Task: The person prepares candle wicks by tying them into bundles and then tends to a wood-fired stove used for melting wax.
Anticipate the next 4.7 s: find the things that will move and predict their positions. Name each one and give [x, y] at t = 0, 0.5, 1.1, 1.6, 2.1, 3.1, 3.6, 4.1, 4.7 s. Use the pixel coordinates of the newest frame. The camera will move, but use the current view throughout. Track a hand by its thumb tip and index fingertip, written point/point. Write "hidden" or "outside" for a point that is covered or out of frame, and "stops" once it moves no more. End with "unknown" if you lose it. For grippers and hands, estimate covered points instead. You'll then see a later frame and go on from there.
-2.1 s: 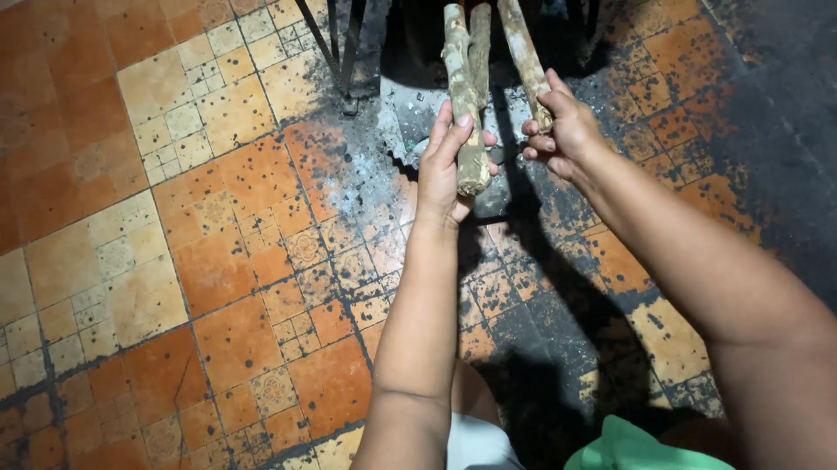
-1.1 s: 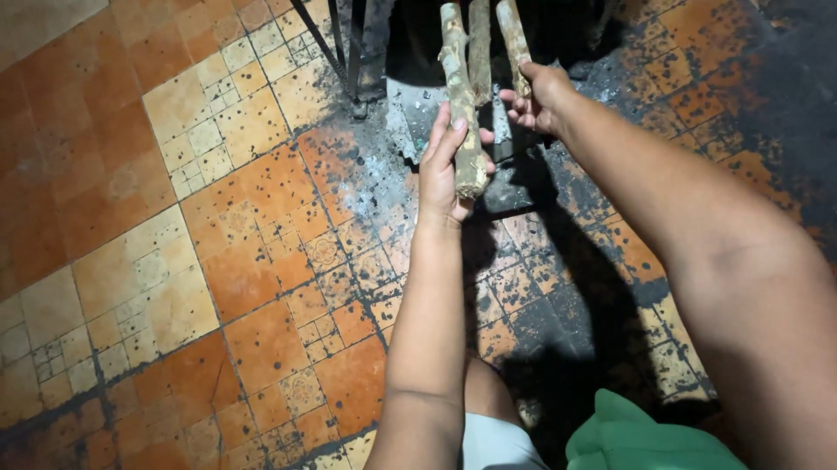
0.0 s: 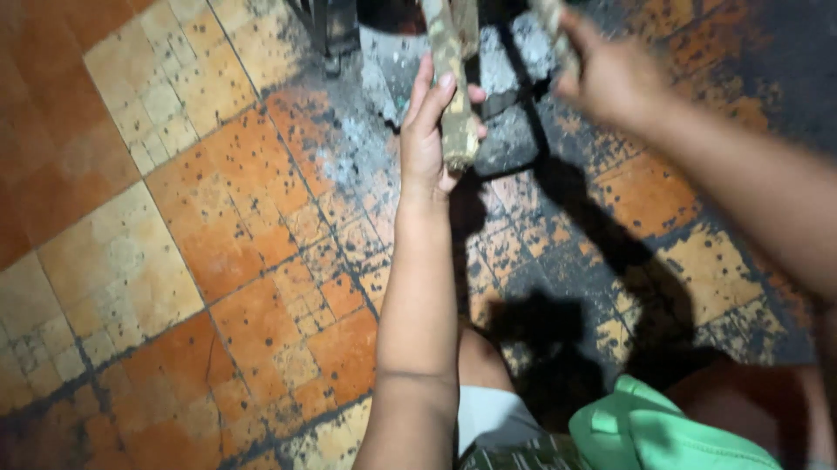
short pale firewood stick: [552, 20] [605, 47] [604, 37] hidden hidden outside stops
left hand: [451, 82]/[429, 52] [454, 84]/[431, 57] [456, 82]/[439, 54] [455, 79]/[443, 54] [461, 75]/[458, 47] [468, 146]/[487, 139] [585, 123]/[594, 139] [694, 261]/[730, 226] [625, 133]/[682, 145]
right hand: [563, 77]/[563, 23] [626, 98]/[630, 38] [640, 39]/[616, 39] outside/[556, 17] [630, 13]/[592, 31] [674, 209]/[679, 180] [670, 184]/[677, 156] [710, 146]/[629, 136] [581, 248]/[573, 187]

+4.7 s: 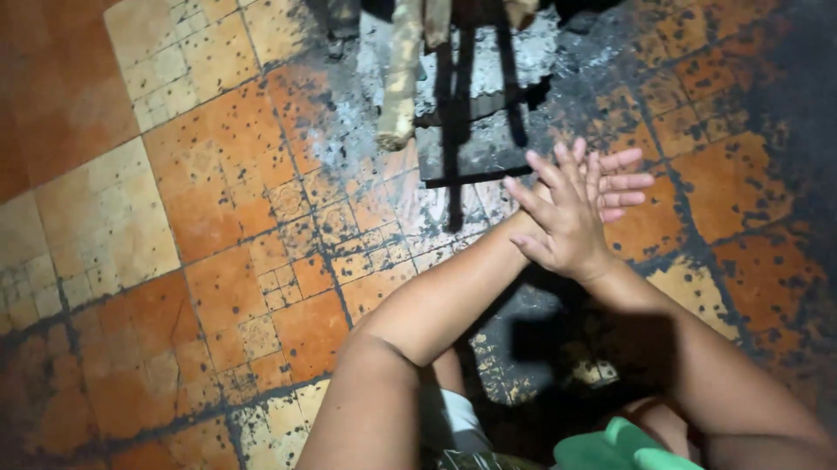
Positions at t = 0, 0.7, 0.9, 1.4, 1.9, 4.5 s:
left hand: [581, 136]/[641, 155] [432, 75]/[444, 68] [423, 53]/[442, 48] [447, 40]/[441, 32] [443, 40]/[440, 34] unknown
right hand: [509, 244]/[508, 180] [512, 227]/[526, 169] [483, 171]/[511, 87] [489, 106]/outside [480, 104]/outside [668, 342]/[579, 348]

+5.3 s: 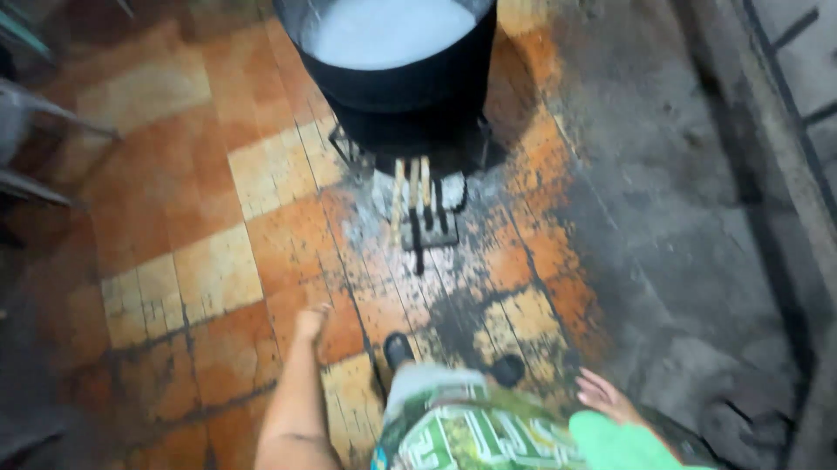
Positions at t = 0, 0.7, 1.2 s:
left hand: [326, 308]/[325, 307] [358, 214]/[355, 213] [383, 22]/[382, 2]
right hand: [579, 396]/[576, 368] [583, 258]/[583, 248] [621, 278]/[616, 257]

